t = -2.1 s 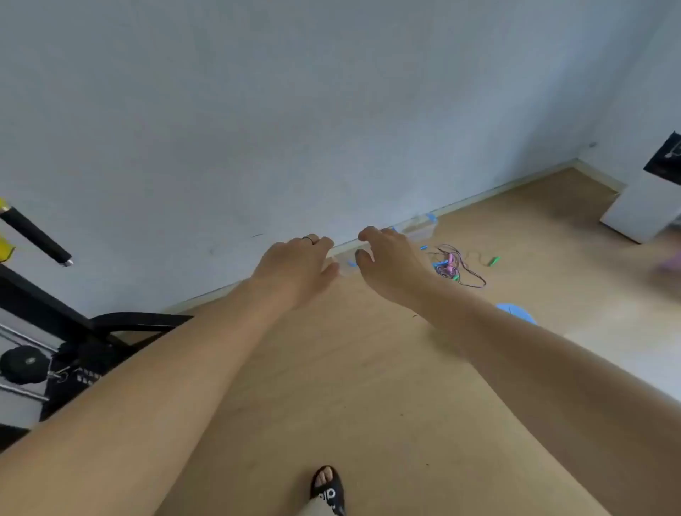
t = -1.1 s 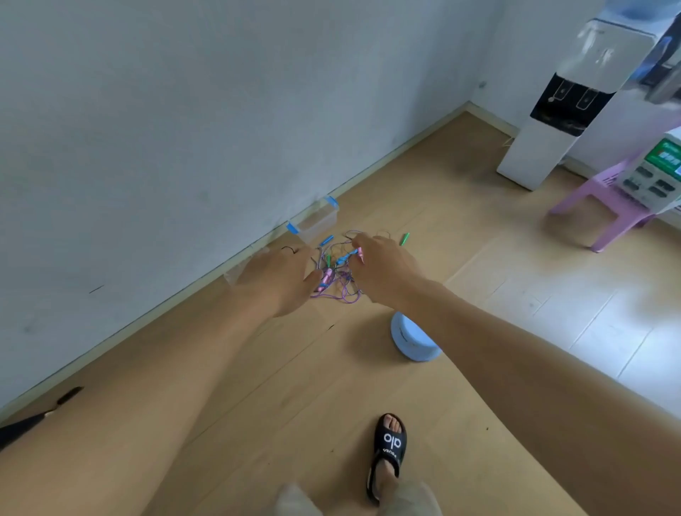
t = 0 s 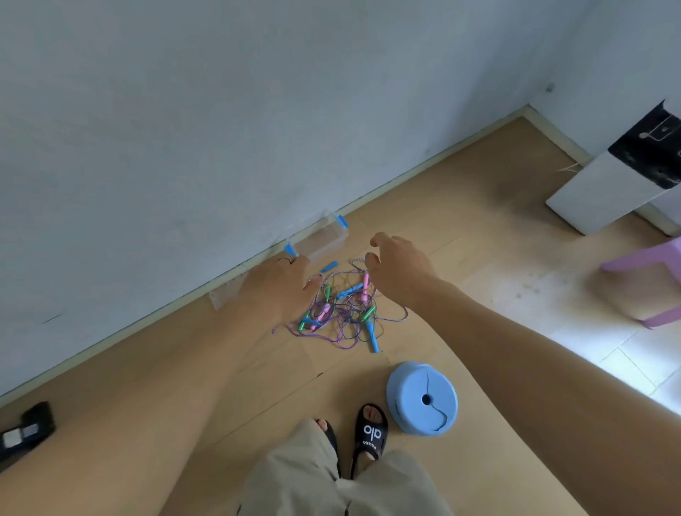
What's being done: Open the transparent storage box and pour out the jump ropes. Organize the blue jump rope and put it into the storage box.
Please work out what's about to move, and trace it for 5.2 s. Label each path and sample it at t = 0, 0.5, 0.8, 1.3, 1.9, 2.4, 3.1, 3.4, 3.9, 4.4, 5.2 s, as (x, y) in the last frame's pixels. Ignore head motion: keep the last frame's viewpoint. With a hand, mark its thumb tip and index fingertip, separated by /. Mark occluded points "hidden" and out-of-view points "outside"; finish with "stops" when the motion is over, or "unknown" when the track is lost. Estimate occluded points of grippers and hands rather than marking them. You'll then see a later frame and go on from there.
blue jump rope with green handles: (345, 311) (345, 311) (345, 311) (345, 311) (345, 311) (356, 310) (352, 278) (347, 270) (343, 277) (339, 274) (344, 279)
left hand: (315, 273)/(304, 260) (307, 219)/(302, 218) (309, 218)/(303, 219) (323, 245)/(317, 241) (350, 291)/(343, 288) (351, 302)/(342, 292) (354, 258)/(356, 259) (350, 256)/(350, 262) (354, 253)/(357, 259) (353, 253)/(352, 262) (350, 249)/(349, 259)
right hand: (374, 247)/(374, 245) (349, 198)/(351, 197) (348, 197)/(350, 197) (356, 230)/(355, 230) (364, 291)/(360, 289) (358, 295)/(360, 297) (350, 250)/(352, 254) (356, 237)/(360, 242) (353, 246)/(341, 239) (347, 247)/(359, 250) (346, 247)/(350, 252)

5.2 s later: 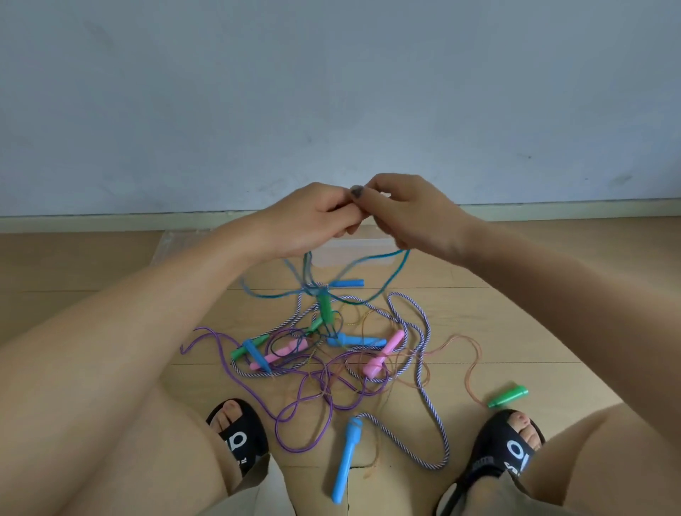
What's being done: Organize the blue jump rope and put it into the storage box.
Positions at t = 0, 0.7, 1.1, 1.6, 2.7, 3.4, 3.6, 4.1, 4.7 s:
blue jump rope with green handles: (317, 285) (345, 273) (362, 216) (358, 218) (358, 224) (366, 232) (362, 222) (365, 231) (377, 236)
left hand: (367, 205)/(350, 230) (367, 209)/(350, 236) (344, 211)/(331, 236) (347, 211)/(337, 238) (349, 213)/(334, 240) (364, 215)/(347, 241) (359, 211)/(345, 238) (344, 216)/(329, 241) (339, 220)/(331, 246)
right hand: (355, 187)/(363, 215) (351, 185)/(366, 224) (380, 201)/(401, 229) (370, 222)/(372, 225) (373, 226)/(377, 232) (370, 251)/(357, 237) (375, 235)/(378, 235) (419, 271)/(401, 252) (452, 253)/(452, 252)

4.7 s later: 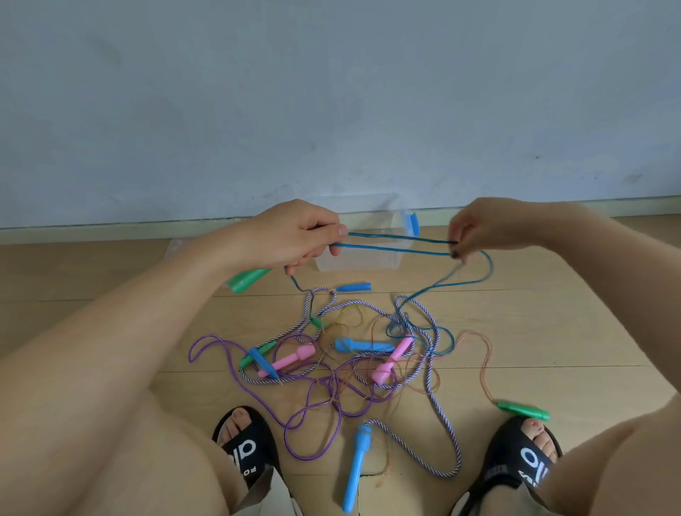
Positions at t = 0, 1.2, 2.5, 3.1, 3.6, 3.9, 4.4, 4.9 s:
blue jump rope with green handles: (383, 244) (369, 256) (360, 225) (357, 218) (353, 236) (352, 242) (350, 233) (344, 235)
left hand: (345, 228)/(337, 255) (355, 219)/(345, 247) (350, 215)/(339, 243) (345, 225)/(345, 245) (356, 240)/(354, 259) (358, 250)/(349, 264) (349, 253)/(339, 265) (341, 252)/(324, 257)
right hand: (460, 258)/(460, 258) (376, 238)/(368, 230) (377, 234)/(364, 221) (405, 200)/(399, 204) (356, 232)/(356, 246) (363, 228)/(378, 240) (375, 211)/(391, 223) (375, 228)/(390, 235)

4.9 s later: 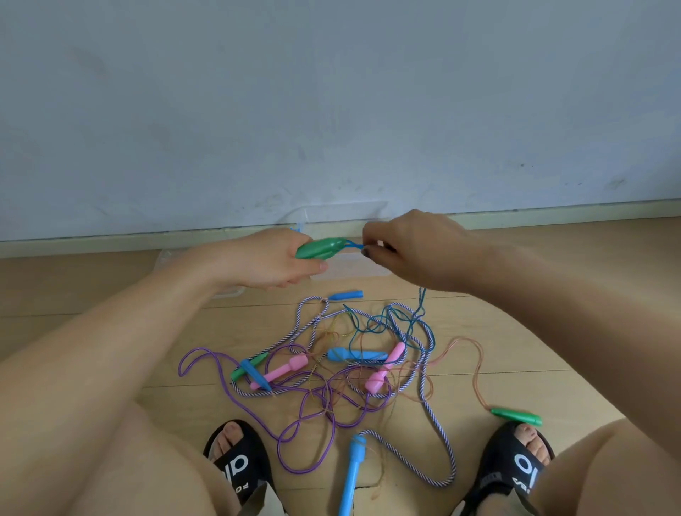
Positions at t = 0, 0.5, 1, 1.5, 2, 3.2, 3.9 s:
blue jump rope with green handles: (332, 247) (340, 281) (346, 272) (352, 273) (367, 235) (376, 257) (337, 246)
left hand: (330, 264)/(313, 269) (346, 285)/(326, 286) (360, 293)/(324, 273) (370, 279)/(344, 278) (362, 220)/(351, 259) (378, 252)/(351, 270) (327, 261)/(311, 266)
right hand: (363, 240)/(378, 247) (356, 275)/(372, 287) (356, 290)/(379, 296) (370, 268)/(387, 283) (365, 232)/(383, 247) (358, 240)/(376, 262) (345, 264)/(386, 289)

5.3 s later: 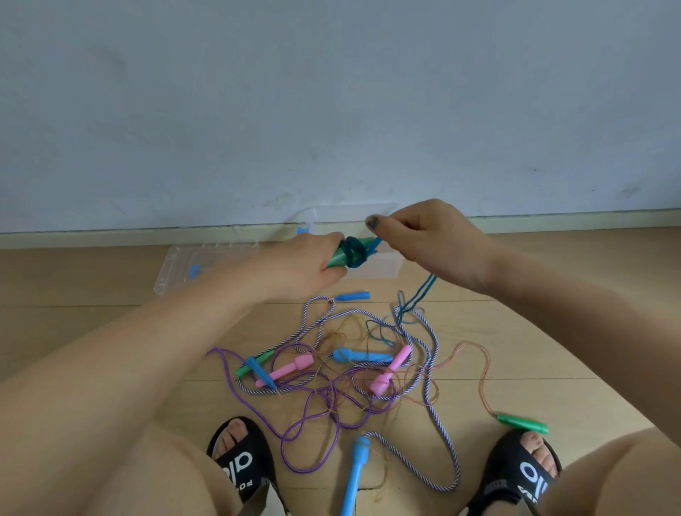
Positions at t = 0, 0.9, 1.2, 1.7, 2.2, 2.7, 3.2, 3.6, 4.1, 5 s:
blue jump rope with green handles: (353, 252) (345, 222) (342, 245) (386, 282) (395, 290) (368, 232) (350, 249) (393, 282) (366, 230) (404, 297)
left hand: (346, 268)/(335, 262) (354, 248)/(349, 247) (339, 266)/(325, 268) (370, 290)/(360, 289) (377, 304)/(356, 299) (366, 256)/(363, 260) (329, 262)/(319, 267) (365, 283)/(354, 278) (359, 254)/(341, 259) (386, 307)/(366, 300)
right hand: (369, 216)/(419, 237) (379, 238)/(402, 272) (368, 233)/(405, 264) (352, 221)/(409, 233) (341, 244)/(392, 268) (364, 251)/(376, 269) (350, 247)/(389, 276) (355, 220)/(411, 225) (367, 251)/(395, 282) (350, 241)/(401, 246)

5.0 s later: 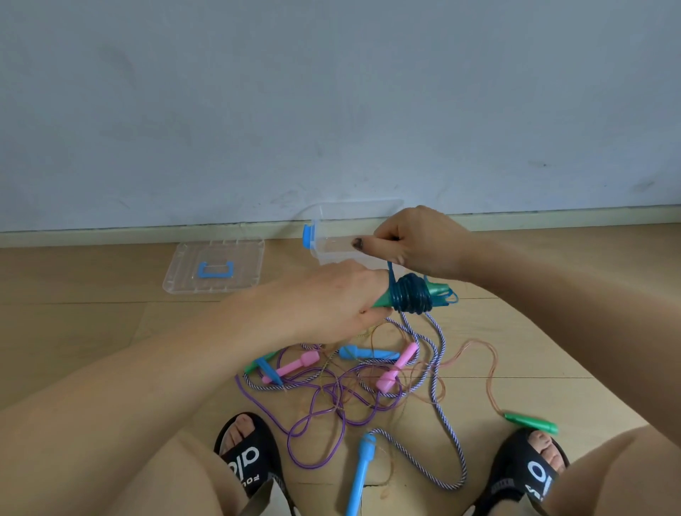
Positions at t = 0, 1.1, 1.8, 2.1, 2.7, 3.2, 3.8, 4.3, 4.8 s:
blue jump rope with green handles: (410, 294) (411, 299) (357, 228) (351, 274) (406, 293) (347, 251) (404, 301) (379, 246) (371, 244)
left hand: (391, 304)/(371, 297) (383, 306)/(374, 291) (357, 263)/(351, 240) (330, 293)/(325, 284) (385, 315)/(385, 293) (339, 278)/(334, 274) (424, 326)/(379, 314) (390, 244)/(377, 270) (379, 249)/(382, 237)
right hand: (355, 238)/(407, 243) (367, 222)/(423, 231) (378, 256)/(403, 290) (357, 249)/(411, 272) (368, 249)/(410, 264) (367, 266)/(418, 286) (360, 254)/(405, 270) (397, 250)/(406, 246) (399, 228)/(409, 238)

